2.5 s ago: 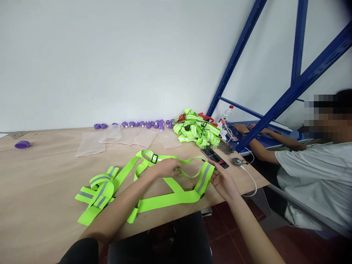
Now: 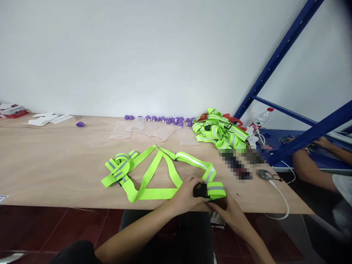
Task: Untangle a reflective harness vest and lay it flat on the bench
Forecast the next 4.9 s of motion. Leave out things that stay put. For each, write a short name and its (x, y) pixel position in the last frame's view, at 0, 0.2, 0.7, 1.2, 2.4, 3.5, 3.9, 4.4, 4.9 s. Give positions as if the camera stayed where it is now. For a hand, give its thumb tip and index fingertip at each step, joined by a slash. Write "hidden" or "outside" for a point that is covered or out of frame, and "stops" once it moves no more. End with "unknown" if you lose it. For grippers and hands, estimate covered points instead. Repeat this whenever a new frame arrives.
neon green reflective harness vest: (162, 175) (162, 174) (164, 173) (164, 175) (151, 166) (169, 168) (167, 171) (167, 171) (161, 171)
left hand: (208, 202)/(207, 183) (205, 200)/(202, 180) (191, 201)/(191, 185) (173, 201)/(178, 187) (101, 137)/(103, 138) (115, 164)/(119, 159) (114, 167)/(111, 167) (114, 171)/(110, 168) (94, 162)/(89, 161)
right hand: (210, 198)/(211, 188) (210, 196)/(210, 187) (221, 195)/(216, 182) (216, 195)/(213, 180) (157, 198)/(150, 193) (208, 195)/(204, 186) (204, 187)/(200, 185) (156, 200)/(149, 195) (169, 203)/(164, 190)

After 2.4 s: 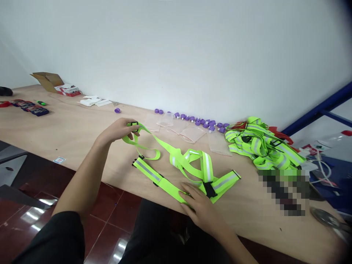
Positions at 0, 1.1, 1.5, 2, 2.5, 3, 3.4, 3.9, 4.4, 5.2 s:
neon green reflective harness vest: (184, 167) (199, 173) (198, 176) (198, 177) (192, 175) (198, 177) (199, 178) (193, 181) (193, 175) (197, 177)
left hand: (142, 127)/(142, 128) (148, 155)/(151, 151) (145, 157)/(141, 156) (146, 161)/(142, 157) (131, 149)/(127, 146) (173, 177)/(181, 169) (178, 194)/(183, 189) (178, 202)/(181, 198) (177, 201)/(186, 192) (178, 197)/(190, 189)
right hand: (184, 201)/(177, 193) (241, 217)/(235, 204) (243, 208)/(235, 203) (183, 203)/(176, 195) (197, 211)/(192, 195) (204, 213)/(200, 198) (210, 214)/(204, 203) (179, 146)/(171, 142) (180, 130)/(177, 128) (218, 211)/(210, 202)

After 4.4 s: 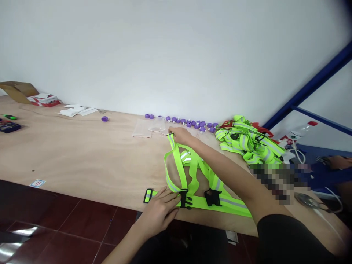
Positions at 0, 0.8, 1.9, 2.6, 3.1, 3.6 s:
neon green reflective harness vest: (190, 180) (194, 181) (196, 182) (190, 182) (190, 187) (194, 177)
left hand: (177, 209)/(185, 199) (178, 204)/(188, 194) (199, 233)/(206, 208) (199, 231)/(204, 207) (198, 229)/(204, 207) (198, 226)/(203, 205)
right hand: (173, 135)/(169, 133) (217, 213)/(209, 205) (217, 177)/(216, 181) (195, 161)/(192, 160) (184, 174)/(181, 173) (210, 127)/(211, 123)

